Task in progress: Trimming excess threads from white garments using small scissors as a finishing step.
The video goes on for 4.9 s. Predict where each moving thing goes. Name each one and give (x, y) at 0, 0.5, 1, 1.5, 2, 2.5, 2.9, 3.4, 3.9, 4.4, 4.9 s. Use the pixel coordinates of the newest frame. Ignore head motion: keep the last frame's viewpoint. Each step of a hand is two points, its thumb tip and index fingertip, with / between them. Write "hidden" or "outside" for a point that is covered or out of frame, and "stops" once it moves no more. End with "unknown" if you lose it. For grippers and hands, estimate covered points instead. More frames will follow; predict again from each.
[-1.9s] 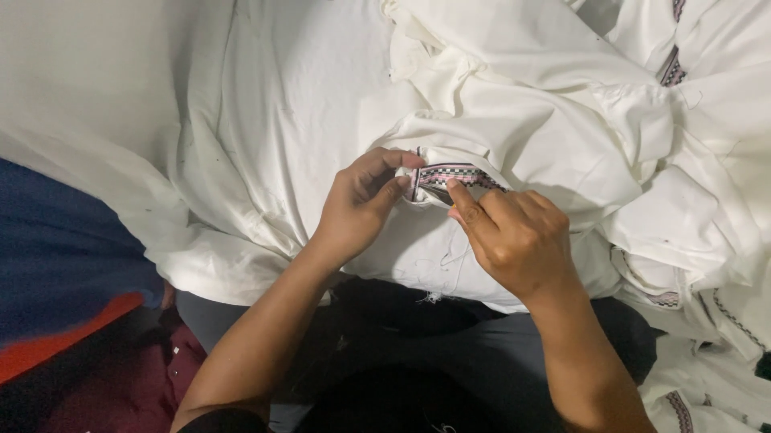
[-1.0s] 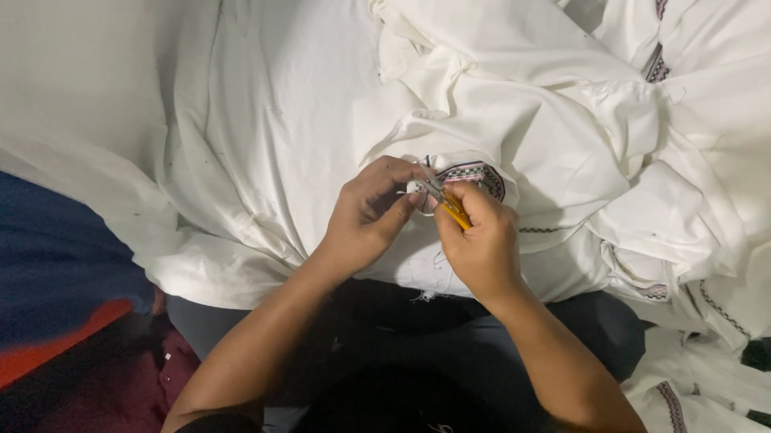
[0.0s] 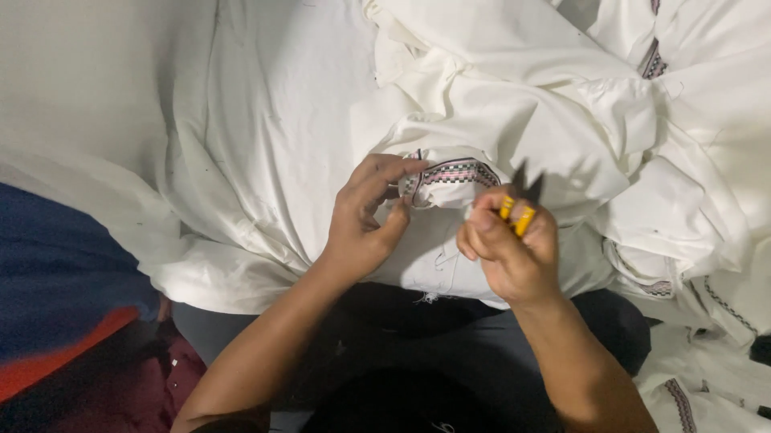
yellow-handled thread snips: (519, 204) (455, 208) (491, 189) (469, 194) (436, 201) (435, 200) (432, 198) (429, 199) (485, 168) (497, 202) (556, 242)
left hand: (402, 199)/(422, 160) (416, 212)/(437, 175) (417, 206)/(439, 171) (416, 187)/(416, 185) (404, 172)/(408, 177) (406, 172)/(409, 178) (406, 173)/(411, 179) (405, 175)/(410, 181) (330, 144)/(344, 177) (429, 205)/(437, 206) (369, 158)/(371, 150)
right hand: (479, 216)/(477, 220) (433, 204)/(445, 195) (453, 197)/(452, 201) (449, 196)/(444, 196) (444, 215)/(448, 188) (444, 210)/(445, 188) (444, 206)/(442, 193) (439, 205)/(439, 193) (496, 186)/(480, 181) (463, 208)/(464, 204) (506, 225)/(502, 227)

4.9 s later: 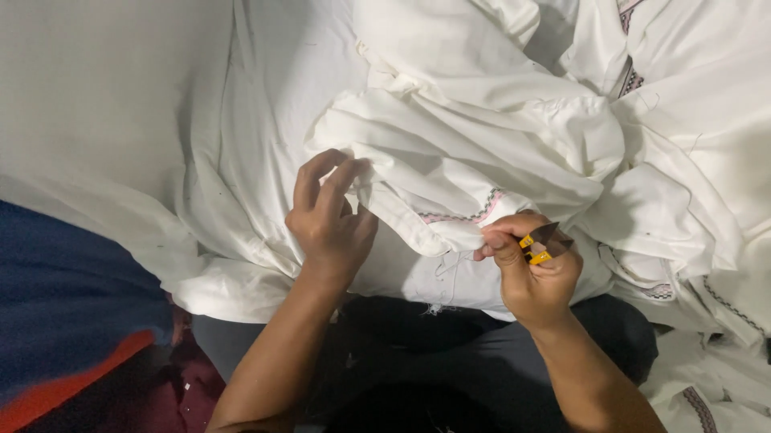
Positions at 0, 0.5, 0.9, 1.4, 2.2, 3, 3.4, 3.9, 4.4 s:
yellow-handled thread snips: (538, 245) (535, 249) (699, 223) outside (742, 186) (659, 178) (593, 207) (532, 224) (507, 230)
white shirt with embroidered trim: (476, 132) (471, 124) (506, 99) (531, 78) (460, 91) (476, 84) (448, 80) (428, 90) (435, 90)
left hand: (362, 177)/(363, 169) (385, 164)/(363, 164) (408, 25)/outside outside (405, 119)/(421, 100) (518, 172)/(529, 142) (380, 114)/(357, 114) (407, 170)/(426, 127) (454, 165)/(455, 140)
right hand: (491, 232)/(489, 234) (516, 216)/(513, 222) (643, 201)/(647, 187) outside (695, 174)/(708, 156) (621, 165)/(617, 174) (562, 197)/(566, 194) (520, 212)/(521, 212) (471, 210)/(482, 198)

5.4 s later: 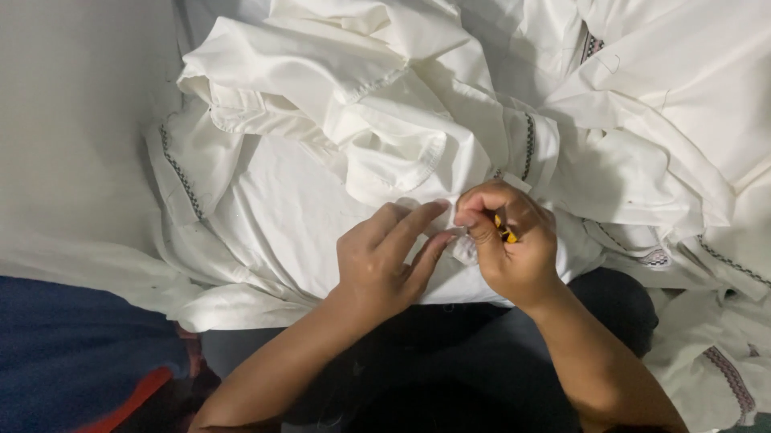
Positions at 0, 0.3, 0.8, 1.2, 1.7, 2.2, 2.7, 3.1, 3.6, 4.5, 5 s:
yellow-handled thread snips: (504, 230) (492, 232) (460, 256) (451, 243) (449, 234) (478, 194) (460, 248) (498, 242) (469, 264) (468, 255) (434, 276)
left hand: (449, 232)/(441, 203) (436, 217)/(438, 215) (414, 198)/(418, 206) (415, 201)/(421, 212) (412, 200)/(419, 213) (426, 212)/(399, 204) (418, 195)/(419, 215) (394, 186)/(394, 200) (388, 187)/(385, 194) (384, 189)/(379, 190) (396, 196)/(388, 199)
right hand: (459, 206)/(464, 215) (449, 212)/(459, 218) (465, 242)/(445, 266) (458, 229)/(440, 255) (456, 226)/(442, 251) (488, 195)/(464, 209) (444, 232)/(438, 218) (471, 220)/(474, 224) (447, 260)/(448, 267) (430, 239)/(444, 229) (418, 260)/(425, 257)

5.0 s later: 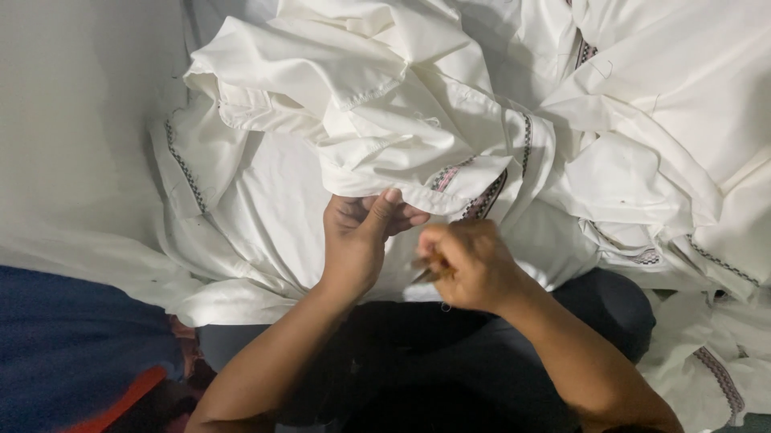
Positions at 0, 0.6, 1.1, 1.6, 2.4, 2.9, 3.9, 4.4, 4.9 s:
yellow-handled thread snips: (431, 269) (465, 231) (430, 287) (531, 186) (485, 205) (427, 224) (403, 198) (404, 194) (438, 210)
white shirt with embroidered trim: (373, 106) (375, 107) (369, 104) (374, 106) (370, 102) (353, 108) (336, 110) (343, 108) (345, 104)
left hand: (396, 192)/(388, 195) (414, 203)/(407, 201) (392, 188)/(385, 191) (399, 215)/(400, 214) (388, 181)/(383, 199) (379, 184)/(381, 190) (374, 189)/(379, 195) (373, 190)/(379, 194) (404, 233)/(394, 212)
right hand: (416, 254)/(423, 251) (440, 204)/(449, 195) (415, 273)/(414, 283) (499, 177)/(509, 210) (453, 213)/(457, 234) (434, 240)/(414, 230) (405, 208)/(401, 190) (409, 208)/(410, 187) (430, 220)/(423, 208)

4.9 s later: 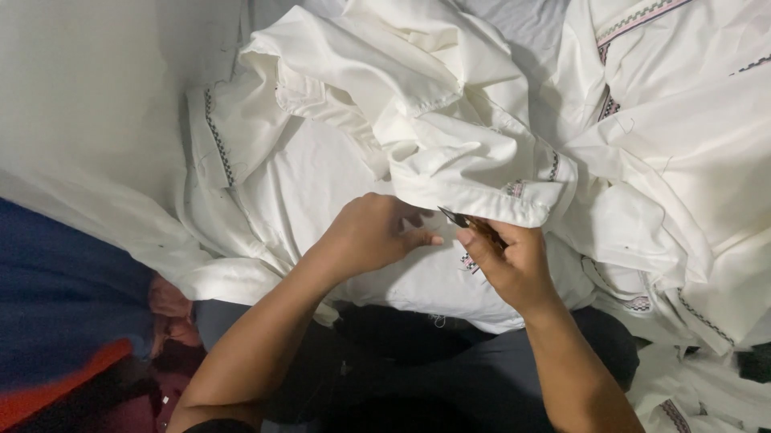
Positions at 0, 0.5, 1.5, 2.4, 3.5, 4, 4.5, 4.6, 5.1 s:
yellow-handled thread snips: (472, 224) (480, 237) (481, 274) (515, 216) (533, 212) (530, 208) (555, 207) (547, 229) (439, 237)
white shirt with embroidered trim: (404, 108) (404, 106) (396, 113) (412, 115) (408, 121) (401, 123) (402, 123) stops
left hand: (437, 239)/(425, 219) (391, 156)/(431, 156) (351, 171)/(347, 172) (313, 137)/(295, 125) (388, 157)/(396, 169) (417, 181)/(418, 177) (418, 179)/(422, 177) (419, 178)/(419, 178) (419, 177)/(416, 181)
right hand: (463, 232)/(456, 219) (457, 226)/(445, 231) (475, 256)/(464, 269) (487, 206)/(480, 206) (508, 211)/(495, 212) (506, 204)/(498, 211) (530, 192)/(549, 179) (535, 227)/(530, 193) (450, 224)/(418, 236)

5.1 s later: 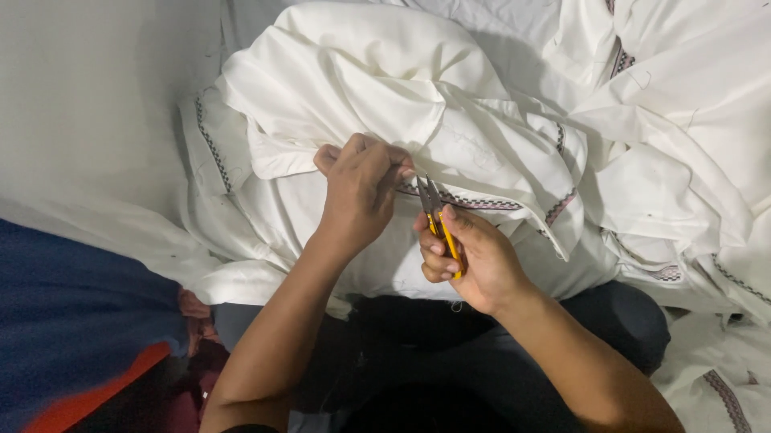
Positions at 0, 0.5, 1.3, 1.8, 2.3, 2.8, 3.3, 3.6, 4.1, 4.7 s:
yellow-handled thread snips: (438, 223) (440, 221) (462, 211) (508, 188) (550, 219) (650, 191) (688, 183) (715, 155) (699, 136) (423, 219)
white shirt with embroidered trim: (392, 108) (388, 107) (386, 105) (386, 103) (398, 94) (415, 90) (420, 90) (433, 95) (432, 97) (418, 95)
left hand: (410, 163)/(408, 167) (409, 163)/(407, 169) (399, 158)/(398, 166) (414, 247)/(420, 271) (309, 135)/(327, 110) (342, 150)/(309, 115) (361, 165)/(306, 152) (377, 185)/(374, 133) (382, 195)/(378, 160) (366, 174)/(367, 154)
right hand: (448, 208)/(417, 223) (449, 203)/(421, 229) (470, 202)/(441, 210) (498, 163)/(500, 166) (546, 170)/(550, 157) (664, 155)/(658, 144) (693, 139)/(694, 136) (700, 128)/(701, 125) (670, 129)/(670, 125) (424, 229)/(414, 219)

